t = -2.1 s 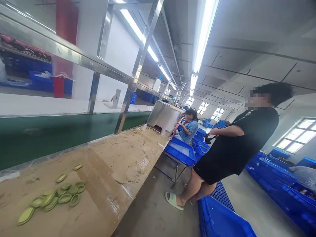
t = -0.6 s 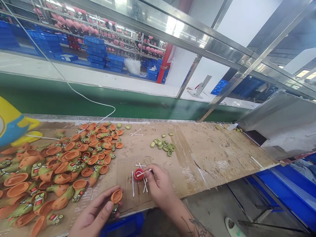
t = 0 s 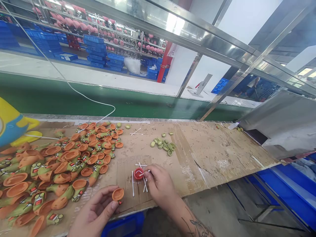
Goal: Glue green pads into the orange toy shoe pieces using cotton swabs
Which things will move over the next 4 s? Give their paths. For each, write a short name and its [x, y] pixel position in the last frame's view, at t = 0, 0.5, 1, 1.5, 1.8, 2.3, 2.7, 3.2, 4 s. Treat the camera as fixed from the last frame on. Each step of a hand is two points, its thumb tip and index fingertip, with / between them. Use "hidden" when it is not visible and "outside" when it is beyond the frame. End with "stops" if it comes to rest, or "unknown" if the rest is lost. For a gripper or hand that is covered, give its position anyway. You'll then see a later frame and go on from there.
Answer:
orange and green toy shoe piece: [118, 196] [121, 196] [120, 197] [115, 196] [115, 197] [116, 202] [114, 201] [110, 198] [115, 202]
white cotton swab: [144, 173] [136, 189] [141, 180] [144, 171] [146, 175] [133, 194] [141, 180] [144, 172] [135, 191]
left hand: [120, 197]/[118, 190] [122, 197]/[121, 190] [118, 196]/[120, 187] [120, 198]/[119, 186] [123, 199]/[118, 185] [125, 203]/[120, 192] [125, 202]/[119, 190] [116, 199]/[114, 189] [122, 204]/[119, 197]
right hand: [148, 172]/[144, 176] [142, 187]/[138, 190] [144, 177]/[140, 180] [146, 170]/[143, 173] [149, 173]/[146, 177] [136, 192]/[133, 197] [144, 180]/[140, 184] [146, 172]/[142, 174] [138, 188]/[135, 195]

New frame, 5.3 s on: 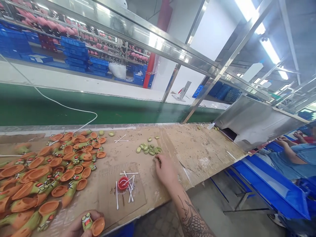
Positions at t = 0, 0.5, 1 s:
green oval pad: [157, 160] [160, 172] [126, 210]
right hand: [156, 161]/[155, 158] [164, 177]/[155, 170] [126, 224]/[126, 204]

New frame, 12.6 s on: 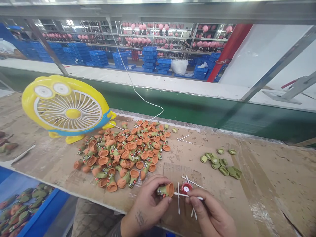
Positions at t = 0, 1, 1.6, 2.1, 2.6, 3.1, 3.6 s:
white cotton swab: [188, 196] [195, 192] [184, 193] [188, 194] [196, 194] stops
orange and green toy shoe piece: [166, 190] [163, 186] [163, 187] [164, 188] [164, 186] [162, 185] [162, 196]
green oval pad: hidden hidden hidden hidden [224, 170] [231, 185] hidden
left hand: [168, 197]/[172, 184] [169, 194]/[164, 184] [165, 193]/[166, 181] [165, 191]/[169, 179] [164, 189]/[166, 178] [162, 189]/[164, 176] [162, 204]/[164, 187]
right hand: [191, 198]/[185, 198] [197, 191]/[193, 192] [189, 195]/[183, 197] [194, 195]/[187, 196] [215, 170]/[215, 163] [237, 191]/[224, 176] [227, 194]/[215, 182]

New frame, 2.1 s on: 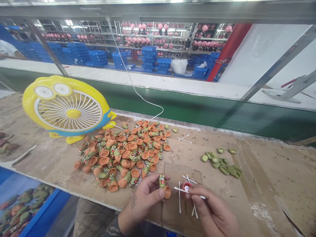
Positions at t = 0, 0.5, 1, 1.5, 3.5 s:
white cotton swab: [189, 193] [197, 193] stops
orange and green toy shoe piece: [164, 187] [164, 185] [162, 185] [163, 196] [179, 218]
green oval pad: hidden [224, 169] [231, 184] hidden [190, 224]
left hand: [166, 190]/[169, 179] [165, 188]/[167, 177] [163, 189]/[165, 176] [163, 204]/[165, 187] outside/[188, 207]
right hand: [195, 194]/[188, 195] [215, 169]/[215, 162] [237, 190]/[224, 175] [227, 193]/[215, 182] [195, 225]/[184, 212]

